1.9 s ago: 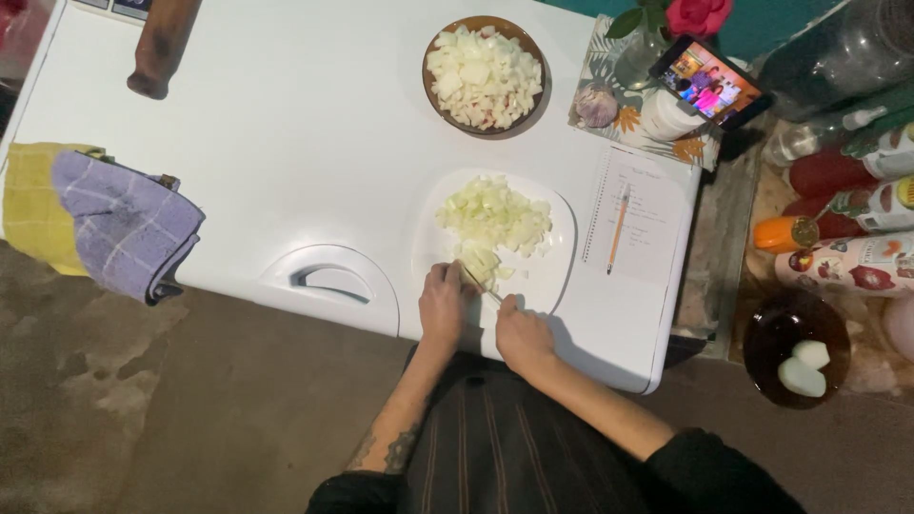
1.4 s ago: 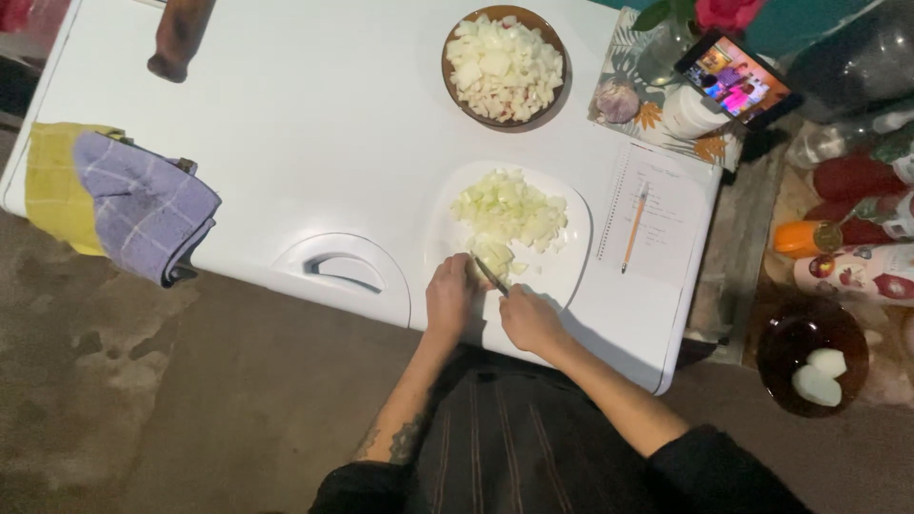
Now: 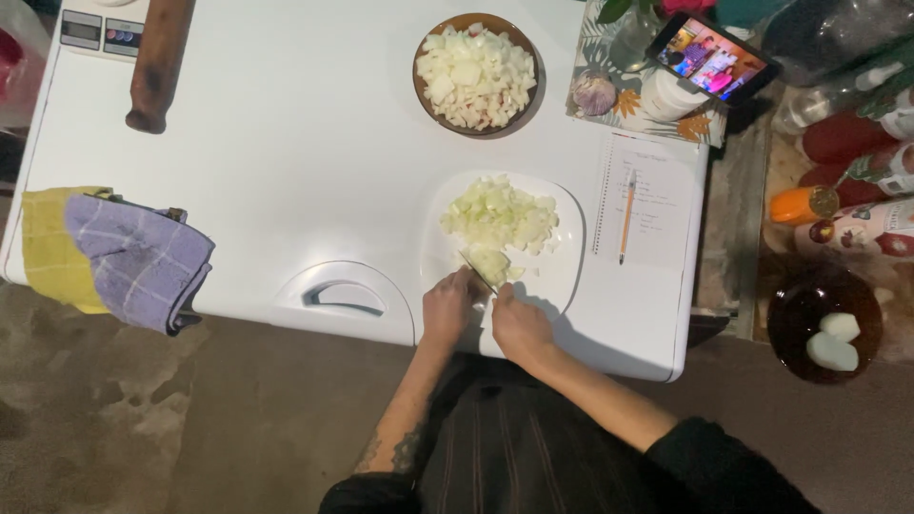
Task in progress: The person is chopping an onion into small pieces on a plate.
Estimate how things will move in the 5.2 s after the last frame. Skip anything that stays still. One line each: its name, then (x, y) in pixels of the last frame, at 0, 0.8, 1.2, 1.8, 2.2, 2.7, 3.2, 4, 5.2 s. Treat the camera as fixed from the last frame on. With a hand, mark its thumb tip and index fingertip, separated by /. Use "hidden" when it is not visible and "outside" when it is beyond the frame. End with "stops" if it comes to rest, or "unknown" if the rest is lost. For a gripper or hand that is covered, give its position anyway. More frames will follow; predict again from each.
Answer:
blue-handled kitchen knife: (486, 281) (495, 296) (491, 295) (483, 288) (485, 288) (489, 286) (498, 295) (558, 285) (818, 354)
large peeled onion half: (831, 353) (831, 353) (831, 353) (831, 353) (831, 353) (831, 353) (831, 353) (831, 353) (818, 367)
left hand: (467, 291)/(466, 270) (483, 292)/(463, 281) (483, 292)/(463, 282) (475, 286)/(461, 282) (475, 285)/(463, 282) (472, 282)/(463, 283) (479, 282)/(466, 281) (479, 276)/(473, 261) (483, 262)/(487, 248)
right hand: (495, 304)/(507, 300) (505, 320)/(519, 317) (500, 318)/(515, 311) (500, 311)/(504, 302) (506, 313)/(509, 301) (506, 310)/(513, 303) (510, 313)/(523, 308) (573, 300)/(583, 301) (777, 367)/(828, 364)

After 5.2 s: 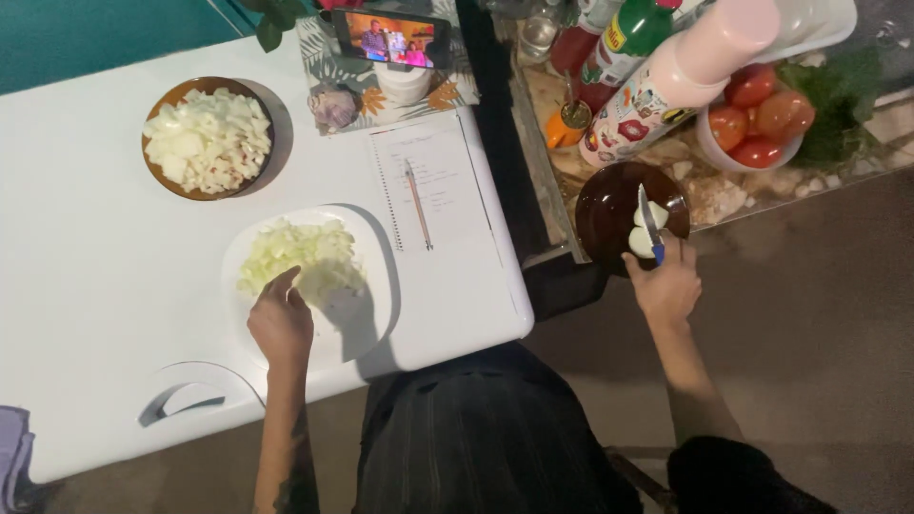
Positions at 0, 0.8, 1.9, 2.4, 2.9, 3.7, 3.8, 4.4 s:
blue-handled kitchen knife: (651, 228) (653, 215) (319, 268) (279, 292) (246, 327) (295, 317) (295, 307) (270, 272)
large peeled onion half: (643, 243) (564, 241) (113, 349) (103, 342) (96, 344) (115, 336) (127, 334) (159, 338)
left hand: (298, 289)/(296, 274) (348, 299)/(310, 273) (150, 359)/(227, 302) (143, 352)/(217, 295) (138, 347)/(219, 294) (163, 332)/(242, 289) (169, 331)/(246, 289) (186, 335)/(258, 296)
right hand: (625, 256)/(662, 233) (553, 277)/(601, 205) (335, 280)/(330, 270) (282, 298)/(291, 302) (226, 332)/(264, 332) (291, 321)/(318, 341) (285, 329)/(306, 333) (252, 294)/(250, 283)

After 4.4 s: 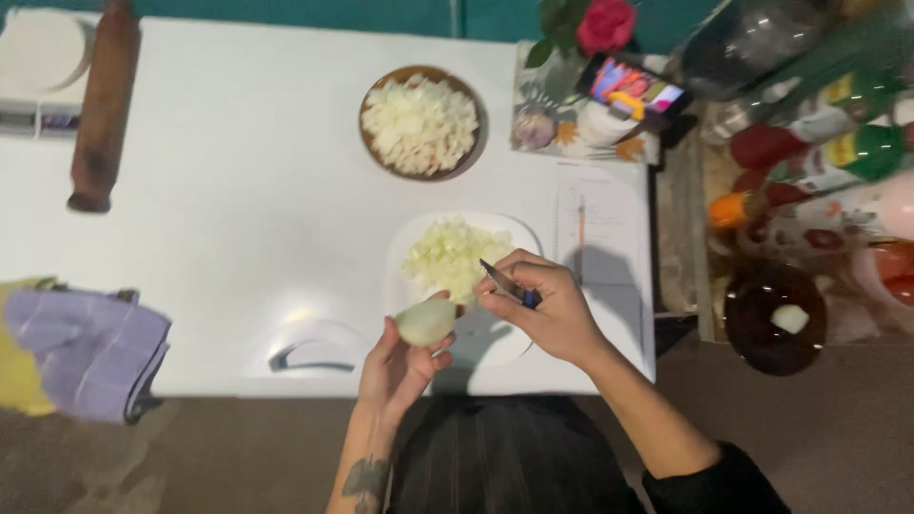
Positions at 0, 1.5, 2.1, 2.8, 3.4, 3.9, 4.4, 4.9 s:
blue-handled kitchen knife: (511, 287) hidden (528, 348) (499, 343) (517, 325) (520, 328) (785, 269) outside
large peeled onion half: (426, 321) (479, 281) (461, 317) (441, 320) (449, 319) (483, 315) (407, 319) (402, 311)
left hand: (385, 312)/(444, 295) (437, 294)/(482, 256) (412, 324)/(468, 283) (393, 324)/(452, 285) (399, 318)/(464, 284) (450, 315)/(502, 294) (371, 317)/(414, 299) (371, 309)/(407, 299)

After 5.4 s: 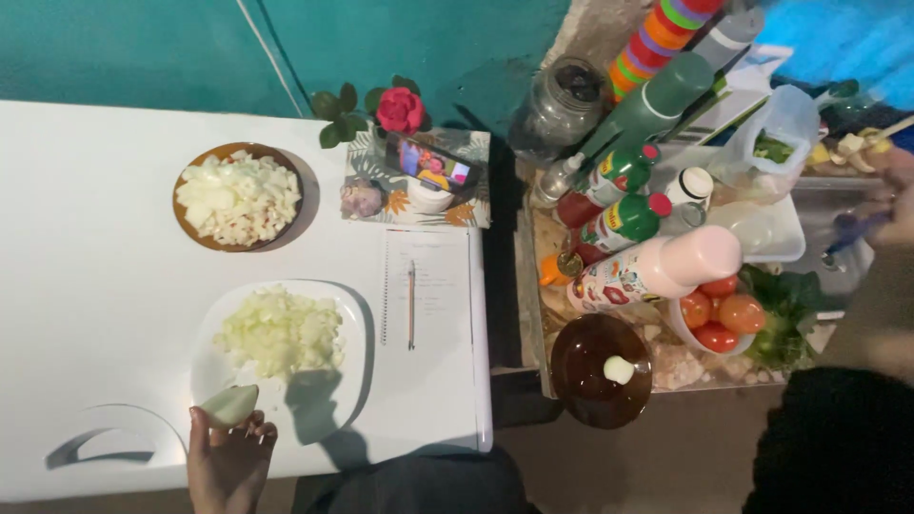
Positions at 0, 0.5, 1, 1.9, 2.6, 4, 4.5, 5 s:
blue-handled kitchen knife: (854, 231) (619, 313) (330, 413) (284, 391) (280, 396) (274, 410) (286, 403) (272, 408)
large peeled onion half: (228, 405) (245, 399) (261, 391) stops
left hand: (184, 413)/(228, 396) (269, 403)/(229, 380) (285, 414)/(239, 375) (274, 412)/(248, 388) (271, 415)/(245, 388) stops

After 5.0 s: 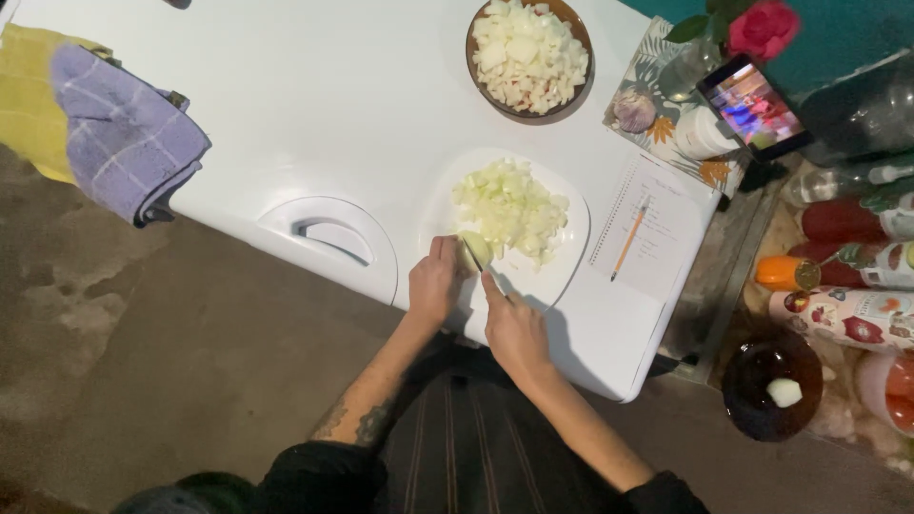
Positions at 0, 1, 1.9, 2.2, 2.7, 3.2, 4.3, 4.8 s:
blue-handled kitchen knife: (481, 270) (481, 273) (476, 264) (472, 268) (498, 290) (549, 300) (506, 284) (490, 264)
left hand: (463, 271)/(453, 241) (453, 269)/(456, 245) (463, 269)/(457, 244) (466, 265)/(458, 243) (469, 265)/(460, 242) (466, 260)/(491, 247) (482, 271)/(469, 238) (476, 271)/(464, 241)
right hand: (496, 304)/(486, 273) (498, 313)/(486, 277) (479, 284)/(494, 287) (482, 287)/(493, 285) (504, 314)/(519, 317) (552, 326)/(562, 328) (510, 305)/(524, 307) (493, 285)/(508, 285)

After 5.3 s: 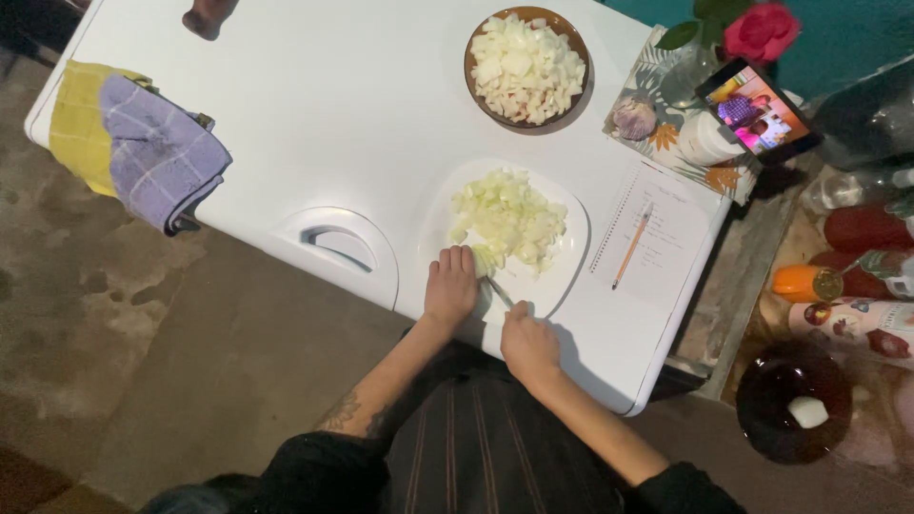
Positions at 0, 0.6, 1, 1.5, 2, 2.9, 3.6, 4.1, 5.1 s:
blue-handled kitchen knife: (500, 293) (478, 275) (485, 296) (484, 282) (472, 267) (484, 282) (475, 283) (482, 286) (492, 299)
right hand: (505, 315)/(521, 318) (487, 297)/(500, 293) (495, 314)/(508, 311) (491, 307)/(506, 306) (489, 300)/(495, 294) (491, 307)/(506, 301) (489, 306)/(499, 298) (494, 316)/(502, 307) (494, 313)/(504, 321)

